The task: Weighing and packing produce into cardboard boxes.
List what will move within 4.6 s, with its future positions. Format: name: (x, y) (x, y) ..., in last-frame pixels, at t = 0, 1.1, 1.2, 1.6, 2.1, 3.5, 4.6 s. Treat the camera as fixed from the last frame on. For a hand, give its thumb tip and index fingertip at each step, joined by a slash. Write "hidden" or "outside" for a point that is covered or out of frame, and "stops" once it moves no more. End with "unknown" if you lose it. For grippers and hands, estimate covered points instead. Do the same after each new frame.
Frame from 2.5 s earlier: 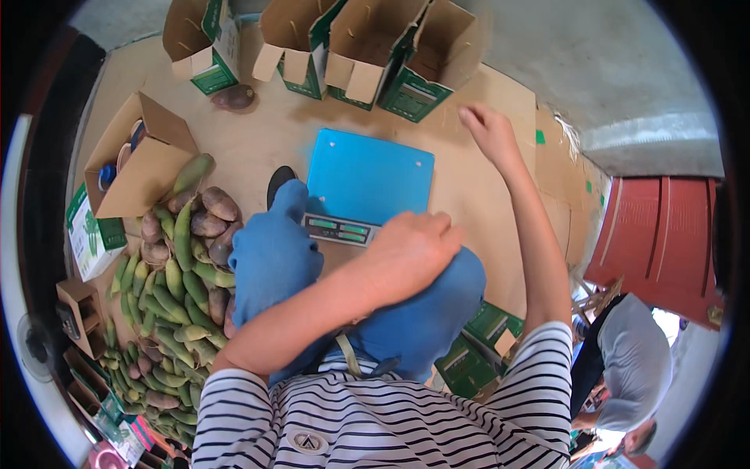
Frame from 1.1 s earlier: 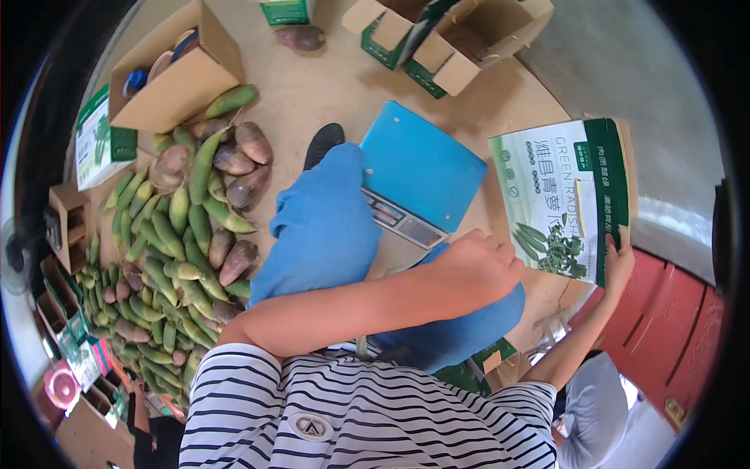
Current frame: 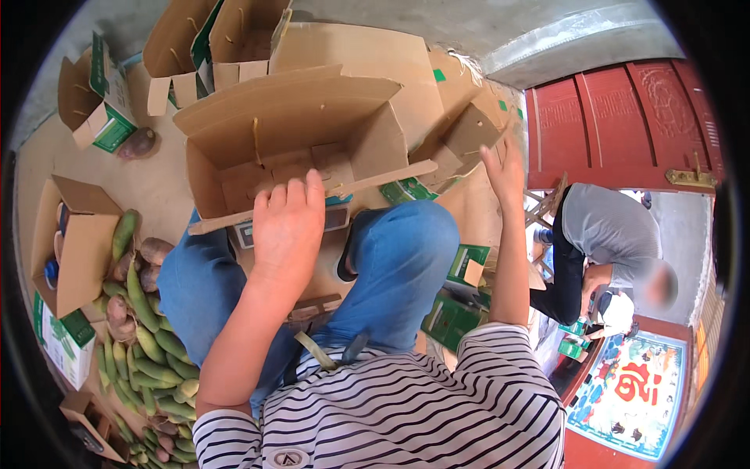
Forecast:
open green and white cardboard box: (293, 147) (302, 157) (297, 155) (298, 154) (302, 148) (246, 154) (258, 152)
green and white cardboard box: (451, 152) (395, 107) (389, 107) (410, 120) (437, 102) (335, 60) (335, 60)
left hand: (302, 213)/(309, 175) (297, 252)/(299, 223) (296, 251)/(297, 223) (297, 250)/(299, 220) (297, 246)/(299, 217) (288, 236)/(272, 209) (181, 340)/(156, 331)
right hand: (481, 151)/(502, 139) (349, 130)/(344, 125) (342, 127)/(335, 122) (356, 123)/(353, 117) (461, 66)/(469, 72) (345, 197)/(329, 180) (317, 183)/(315, 168)

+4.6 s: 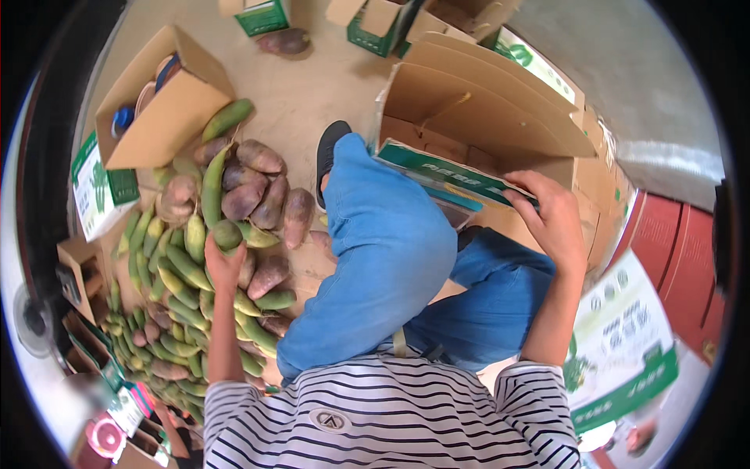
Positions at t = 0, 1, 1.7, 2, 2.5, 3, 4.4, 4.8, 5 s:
open green and white cardboard box: (480, 129) (527, 162) (518, 162) (526, 160) (538, 157) (541, 171) (487, 147) (501, 151) (527, 151)
green and white cardboard box: hidden (593, 239) (571, 237) (574, 237) (612, 105) (558, 73) stops
green radish: (226, 234) (439, 173) stops
purple radish: hidden hidden hidden hidden hidden hidden (251, 202) (235, 165) (473, 94)
small green radish: hidden hidden hidden hidden hidden hidden (237, 93) (359, 84) (359, 84)
left hand: (243, 247)/(221, 225) (466, 229)/(455, 196) (446, 215)/(447, 198) (459, 223)/(457, 200) (463, 226)/(473, 196) (380, 218)/(394, 183) (258, 217)/(246, 196) (283, 195)/(242, 161) (489, 152)/(476, 84)
right hand: (514, 194)/(517, 178) (587, 215)/(607, 204) (595, 246)/(610, 247) (602, 244)/(605, 250) (579, 143)/(582, 129) (573, 206)/(568, 198) (482, 222)/(481, 190) (485, 220)/(476, 197) (491, 218)/(480, 196)

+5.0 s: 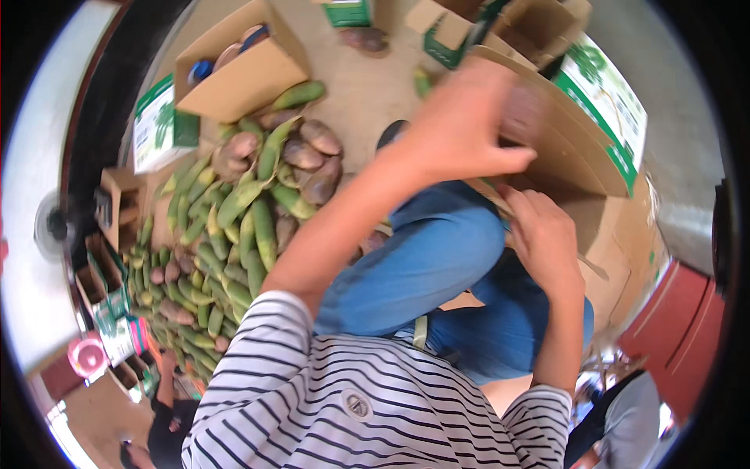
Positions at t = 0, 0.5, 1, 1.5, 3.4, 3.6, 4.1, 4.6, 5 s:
open green and white cardboard box: (551, 158) (509, 143) (494, 141) (528, 155) (544, 164) (544, 169) (539, 173) (511, 157) (506, 154)
purple radish: (519, 114) (494, 125) (472, 135) (452, 144) stops
green radish: (240, 199) (240, 199) (252, 201) (268, 203) hidden (530, 200) stops
green radish: hidden hidden hidden hidden (275, 103) (387, 29) (506, 166) stops
green radish: hidden hidden hidden hidden hidden hidden hidden (257, 258) (276, 255)
left hand: (516, 153)/(509, 91) (336, 152)/(326, 133) (250, 218)/(238, 200) (280, 222)/(258, 200) (310, 151)/(296, 123) (395, 120)/(396, 62) (530, 133)/(544, 82) (264, 267)/(249, 261) (283, 268)/(263, 264)
right hand: (513, 221)/(506, 197) (524, 215)/(513, 191) (525, 213)/(516, 194) (511, 228)/(507, 201) (526, 230)/(532, 217) (524, 234)/(528, 224) (526, 233)/(527, 224) (538, 219)/(542, 212) (543, 214)/(547, 205)

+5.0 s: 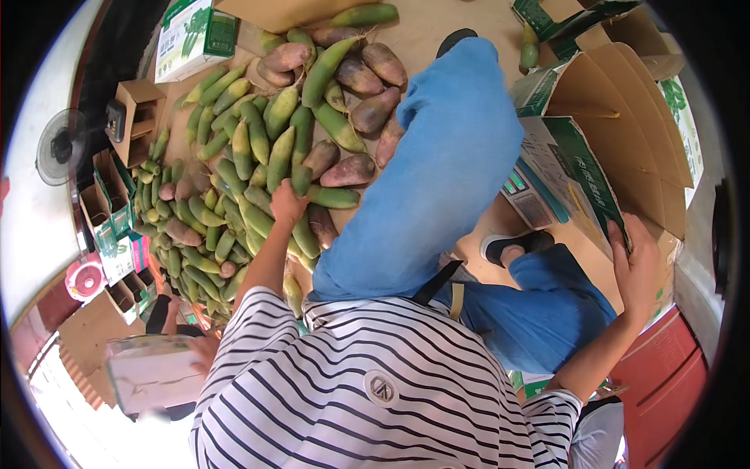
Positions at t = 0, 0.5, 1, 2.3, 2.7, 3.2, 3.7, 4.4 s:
open green and white cardboard box: (604, 152) (618, 168) (613, 165) (620, 168) (630, 185) (625, 167) (621, 165) (625, 179)
green radish: (300, 181) outside (556, 147) stops
green radish: hidden hidden hidden (279, 132) (526, 34) (578, 143) stops
left hand: (308, 197)/(286, 189) (644, 117)/outside (480, 31)/(473, 1) (291, 135)/(271, 123) (566, 60)/(547, 4) (354, 137)/(349, 131) (374, 148)/(356, 140) (347, 42)/outside
right hand: (616, 226)/(620, 218) (593, 238)/(599, 227) (594, 238)/(600, 229) (598, 232)/(603, 226) (590, 229)/(595, 227) (588, 235)/(592, 230) (593, 236)/(596, 229) (583, 235)/(590, 228)

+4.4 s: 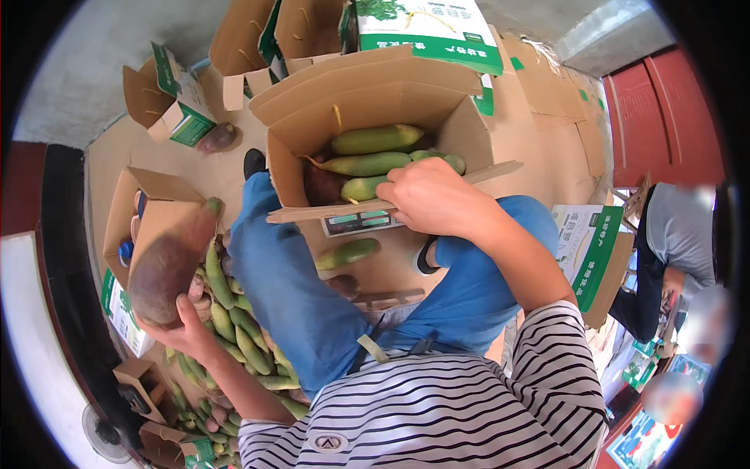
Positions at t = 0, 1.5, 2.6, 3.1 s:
open green and white cardboard box: (377, 138) (382, 135) (330, 159) (348, 149)
green and white cardboard box: (589, 258) (609, 166) (351, 29) (351, 29)
purple radish: (168, 270) (356, 187) (356, 187) hidden
left hand: (179, 291)/(142, 293) (303, 240)/(292, 213) (231, 286)/(222, 280) (293, 368)/(279, 368)
right hand: (399, 210)/(399, 200) (624, 164)/(626, 162) (398, 202)/(393, 167) (415, 186)/(410, 176)

